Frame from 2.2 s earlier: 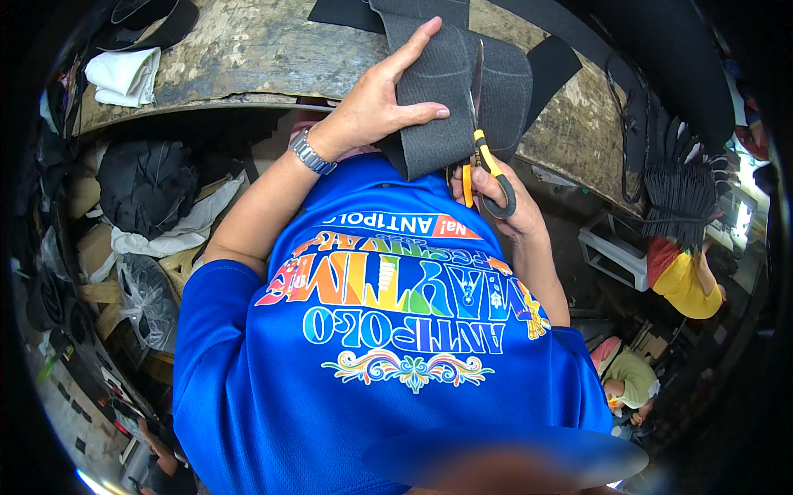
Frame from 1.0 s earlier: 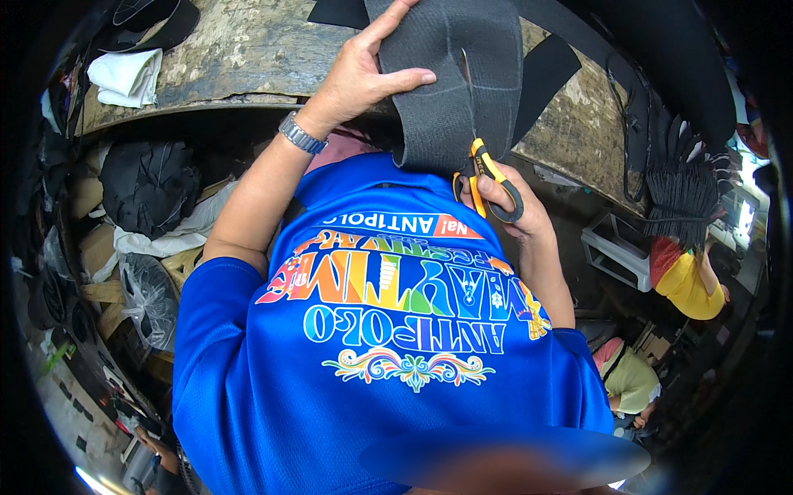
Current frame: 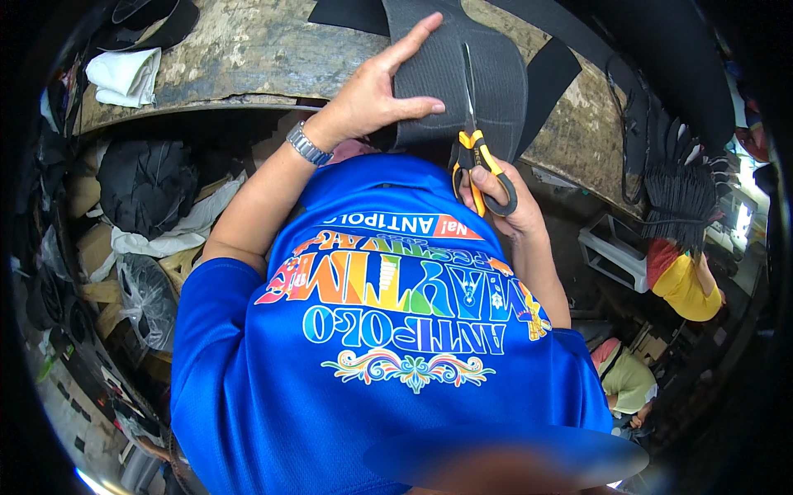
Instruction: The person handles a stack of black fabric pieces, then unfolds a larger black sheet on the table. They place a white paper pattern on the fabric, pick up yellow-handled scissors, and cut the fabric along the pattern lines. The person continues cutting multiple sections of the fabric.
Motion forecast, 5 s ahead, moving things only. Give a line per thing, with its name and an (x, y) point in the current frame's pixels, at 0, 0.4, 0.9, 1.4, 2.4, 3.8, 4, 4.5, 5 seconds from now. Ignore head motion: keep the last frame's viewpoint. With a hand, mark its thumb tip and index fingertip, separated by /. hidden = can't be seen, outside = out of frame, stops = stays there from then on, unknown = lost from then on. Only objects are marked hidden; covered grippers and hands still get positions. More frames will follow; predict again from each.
chalk-marked black fabric strip: (456, 79) (452, 78) (445, 70) (440, 68) (446, 69) (443, 59) (446, 54) (449, 59) (446, 62)
left hand: (443, 108)/(438, 18) (437, 102)/(431, 14) (432, 76)/outside (424, 78)/outside (435, 116)/(429, 27) (436, 88)/(422, 2) (441, 92)/(427, 7) (441, 108)/(434, 24) (433, 91)/(428, 16)
right hand: (469, 165)/(462, 174) (466, 161)/(460, 174) (463, 171)/(452, 176) (459, 168)/(448, 173) (460, 158)/(460, 173) (455, 170)/(453, 173) (457, 165)/(450, 170) (459, 157)/(448, 163) (454, 162)/(455, 174)

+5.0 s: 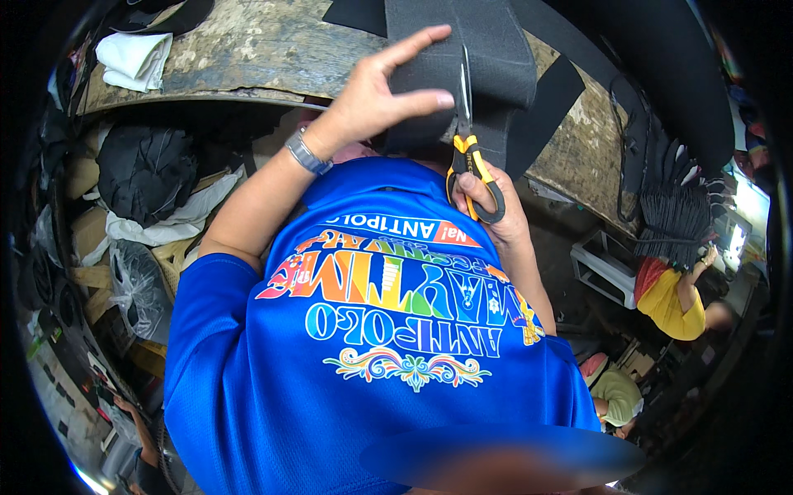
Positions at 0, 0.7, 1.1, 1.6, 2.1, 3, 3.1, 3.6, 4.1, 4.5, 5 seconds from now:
chalk-marked black fabric strip: (456, 72) (457, 66) (460, 74) (453, 71) (465, 72) (467, 82) (460, 93) (463, 77) (454, 75) (457, 81) (449, 67)
left hand: (442, 100)/(443, 26) (449, 98)/(441, 15) (450, 122)/(455, 41) (447, 72)/(453, 4) (455, 106)/(456, 26) (457, 120)/(465, 48) (454, 90)/(462, 30) (460, 100)/(452, 26) (453, 106)/(443, 32) (452, 116)/(447, 45) (436, 79)/(430, 2)
right hand: (457, 171)/(456, 183) (458, 174)/(450, 180) (467, 165)/(455, 171) (463, 179)/(457, 184) (473, 173)/(455, 179) (471, 170)/(460, 180) (469, 179)/(459, 185) (471, 170)/(450, 175) (456, 165)/(450, 176) (463, 156)/(455, 170) (460, 170)/(447, 174)

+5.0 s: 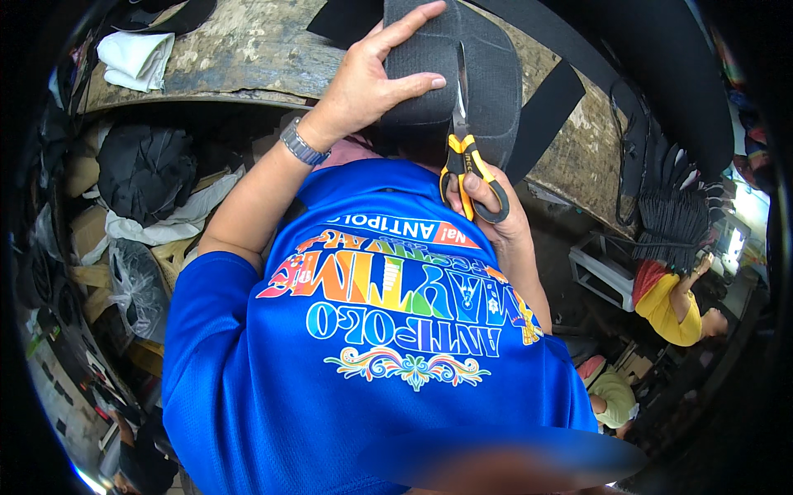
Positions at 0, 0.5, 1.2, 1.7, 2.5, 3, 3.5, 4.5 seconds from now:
left hand: (438, 84)/(433, 7) (432, 90)/(413, 6) (444, 112)/(429, 31) (434, 100)/(434, 17) (442, 126)/(441, 43) (437, 103)/(428, 23) (436, 105)/(422, 24) (436, 113)/(428, 35)

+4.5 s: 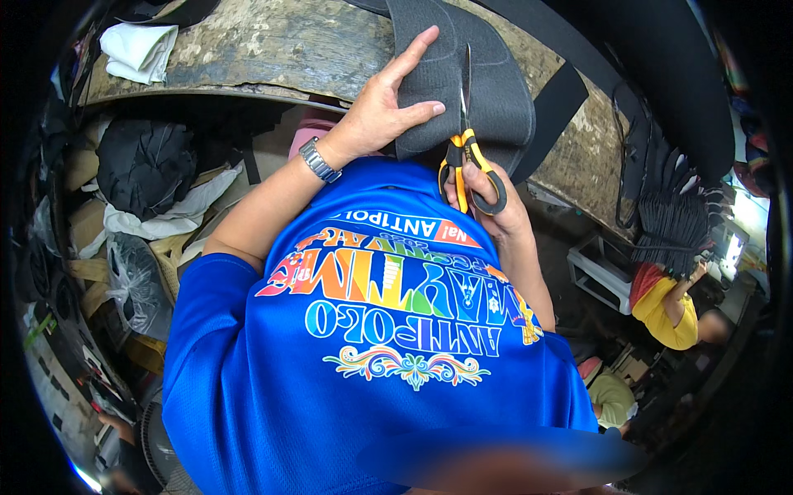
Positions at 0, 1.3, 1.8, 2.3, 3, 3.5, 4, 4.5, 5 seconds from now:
yellow-handled scissors: (465, 136) (470, 131) (475, 127) (479, 122) (480, 74) (484, 60) (494, 60) stops
chalk-marked black fabric strip: (456, 82) hidden (459, 95) (454, 84) (447, 69) (408, 46) (452, 38) (288, 7) outside
right hand: (458, 161)/(451, 170) (465, 156)/(458, 175) (468, 153)/(460, 174) (471, 144)/(457, 172) (474, 91)/(469, 109) (476, 90)/(506, 91) (436, 147)/(429, 73) (523, 185)/(534, 167) unknown

